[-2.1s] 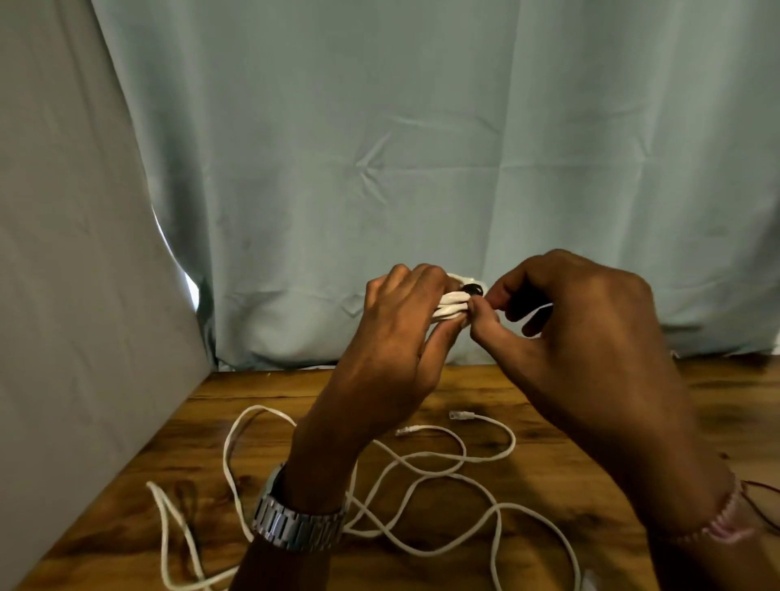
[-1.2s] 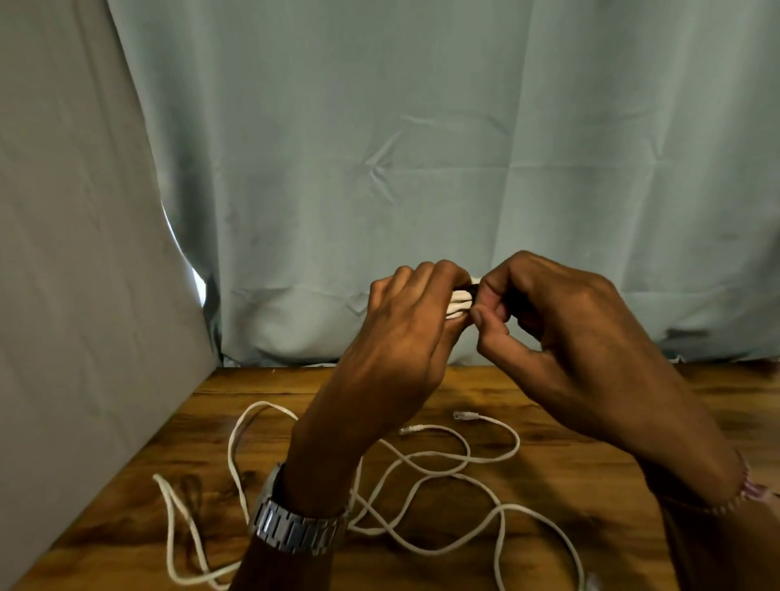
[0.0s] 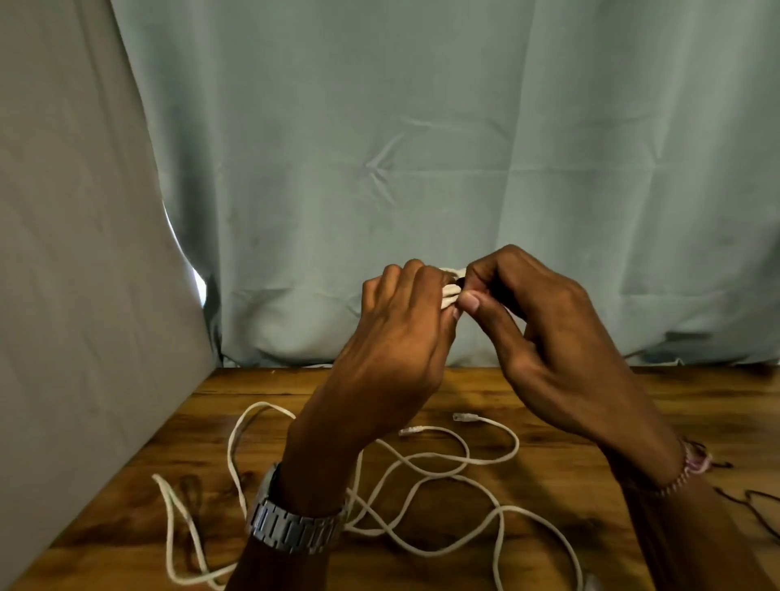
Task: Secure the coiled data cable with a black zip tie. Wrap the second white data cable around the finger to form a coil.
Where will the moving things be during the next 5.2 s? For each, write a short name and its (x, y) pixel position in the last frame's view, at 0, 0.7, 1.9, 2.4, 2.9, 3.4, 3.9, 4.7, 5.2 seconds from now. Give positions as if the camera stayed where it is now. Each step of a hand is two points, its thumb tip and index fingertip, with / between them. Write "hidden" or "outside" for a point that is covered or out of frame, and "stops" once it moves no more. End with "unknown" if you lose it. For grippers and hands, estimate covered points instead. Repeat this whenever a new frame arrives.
coiled white cable with black zip tie: (452, 290) (444, 290) (452, 300) (464, 317) (481, 353) (545, 390) (622, 469) (630, 518) (630, 518)
white data cable: (388, 512) (388, 512) (388, 512) (388, 512) (388, 512) (388, 512) (388, 512) (388, 512) (349, 508)
left hand: (454, 302)/(447, 287) (448, 308)/(442, 294) (426, 313)/(429, 295) (438, 320)/(431, 302) (443, 340)/(445, 330) (494, 370)/(489, 364) (519, 418)/(519, 425) (431, 402)/(435, 403) (390, 403)/(395, 415)
right hand: (465, 290)/(461, 298) (456, 299)/(453, 303) (473, 305)/(467, 273) (479, 324)/(489, 307) (480, 345)/(485, 334) (541, 379)/(537, 368) (615, 449)/(623, 462) (450, 500)/(442, 451) (392, 489)/(384, 495)

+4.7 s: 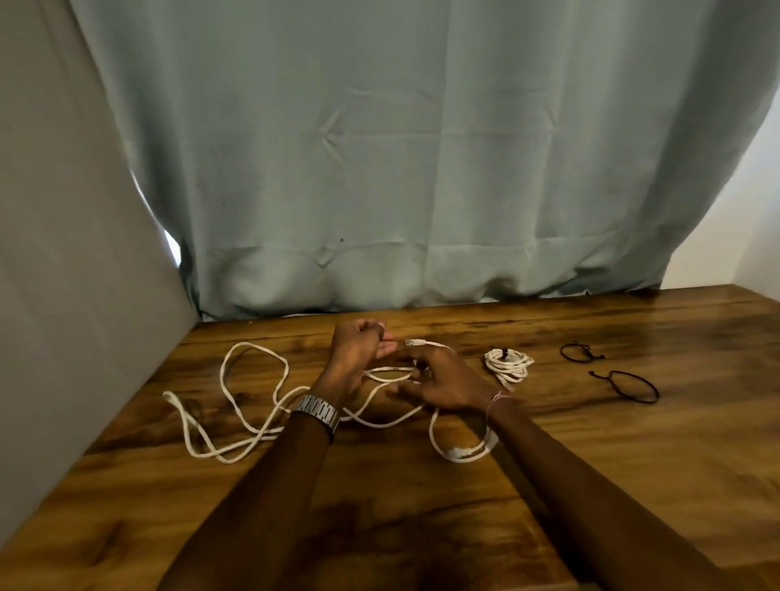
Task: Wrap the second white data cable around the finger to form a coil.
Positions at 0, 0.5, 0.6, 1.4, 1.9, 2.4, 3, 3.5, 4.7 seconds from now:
white data cable: (292, 408) (302, 405) (305, 398) (319, 259) (291, 261) (300, 297) (312, 271) (314, 296) (336, 333)
left hand: (380, 326)/(385, 327) (347, 325)/(352, 333) (351, 326)/(352, 334) (350, 298)/(339, 285) (327, 293)/(328, 296) (342, 230)/(349, 249) (320, 281)/(326, 290) (370, 324)/(381, 310) (363, 173)/(403, 172)
right hand: (394, 388)/(389, 358) (353, 389)/(347, 394) (350, 361)/(347, 364) (401, 176)/(397, 177) (405, 175)/(405, 184) (357, 225)/(353, 217) (422, 199)/(417, 211) (394, 180)/(400, 210) (374, 284)/(378, 281)

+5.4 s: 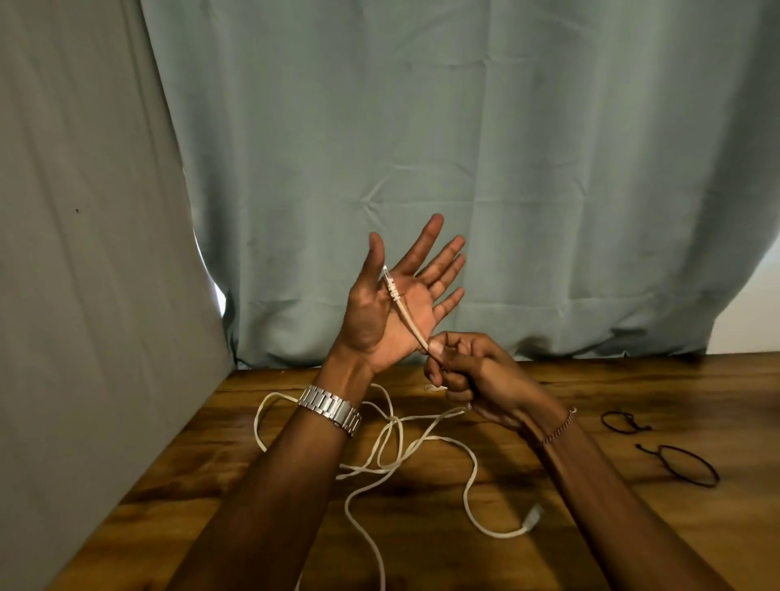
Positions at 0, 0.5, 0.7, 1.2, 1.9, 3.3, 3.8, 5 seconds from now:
white data cable: (408, 426) (402, 437) (417, 433) (378, 341) (398, 383) (405, 327) (400, 377) (385, 383)
left hand: (401, 232)/(451, 225) (412, 263)/(459, 313) (426, 290)/(466, 346) (362, 280)/(413, 288) (366, 285)/(372, 256) (384, 295)/(417, 321) (372, 297)/(397, 296) (359, 252)/(386, 247)
right hand: (430, 347)/(426, 361) (421, 366)/(411, 371) (429, 324)/(428, 326) (394, 305)/(389, 309) (395, 395)/(396, 413) (396, 325)/(403, 334) (390, 390)/(390, 403) (367, 414)/(377, 425)

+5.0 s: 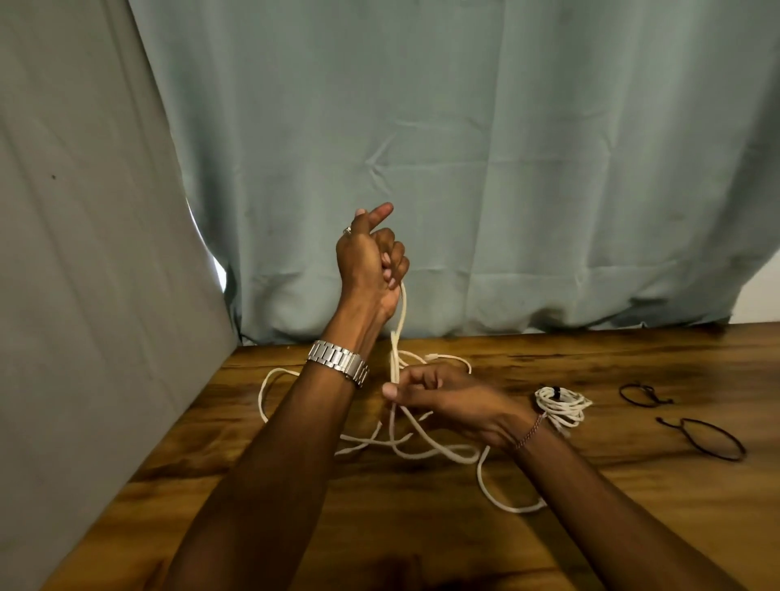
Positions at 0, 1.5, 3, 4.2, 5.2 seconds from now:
white data cable: (396, 359) (434, 282) (408, 336) (429, 332) (419, 223)
left hand: (365, 218)/(395, 212) (362, 225)/(387, 230) (306, 227)/(333, 228) (365, 10)/outside (445, 279)/(478, 281)
right hand: (378, 393)/(388, 403) (422, 259)/(435, 309) (449, 366)/(453, 390) (429, 193)/(401, 263) (419, 123)/(396, 131)

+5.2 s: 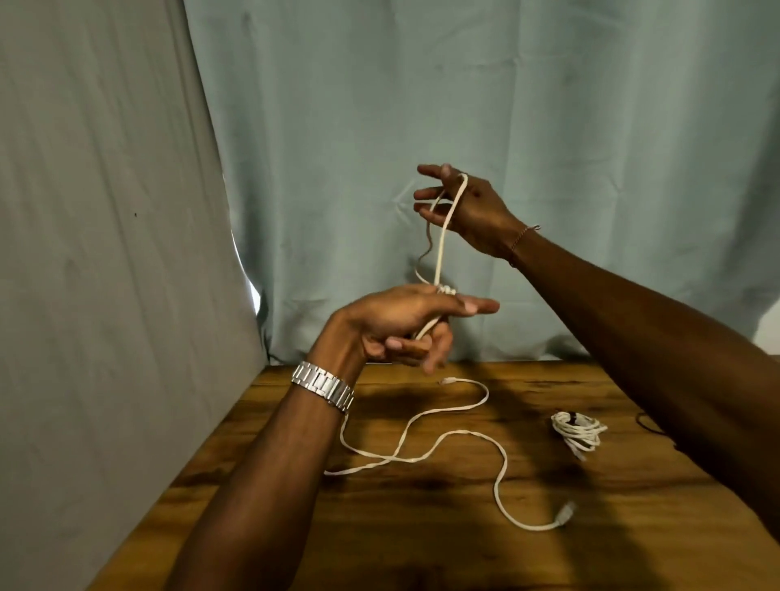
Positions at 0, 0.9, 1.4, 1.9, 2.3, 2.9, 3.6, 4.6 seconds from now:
white data cable: (441, 256) (388, 328) (389, 347) (406, 337) (397, 333) (391, 337) (413, 340) (392, 333)
left hand: (465, 305)/(494, 307) (360, 287)/(376, 284) (391, 283)/(398, 264) (433, 332)/(466, 336) (422, 311)/(426, 306) (392, 287)/(416, 287) (439, 314)/(462, 346) (379, 288)/(414, 320)
right hand: (441, 171)/(421, 177) (434, 346)/(433, 362) (419, 397)/(412, 407) (419, 318)/(427, 315) (405, 302)/(412, 297) (402, 363)/(396, 387) (431, 322)/(428, 322) (400, 352)/(400, 356)

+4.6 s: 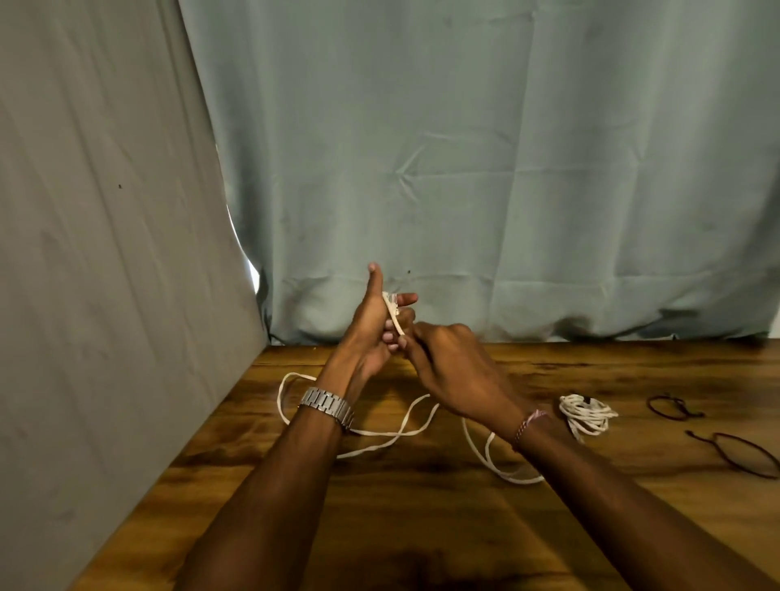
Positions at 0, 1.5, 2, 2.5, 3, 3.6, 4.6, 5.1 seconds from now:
white data cable: (394, 313) (435, 314) (406, 322) (396, 340) (406, 326) (427, 342) (420, 351) (422, 365)
left hand: (380, 265)/(417, 300) (463, 325)/(443, 339) (402, 293)/(417, 328) (401, 303)/(399, 318) (420, 289)/(414, 313) (425, 301)/(404, 330) (433, 329)/(417, 374) (426, 345)/(428, 378)
right hand: (402, 334)/(402, 338) (430, 285)/(438, 284) (424, 299)/(432, 297) (411, 384)/(411, 391) (426, 380)/(417, 385) (440, 312)/(432, 315) (443, 357)/(422, 335) (432, 378)/(413, 362)

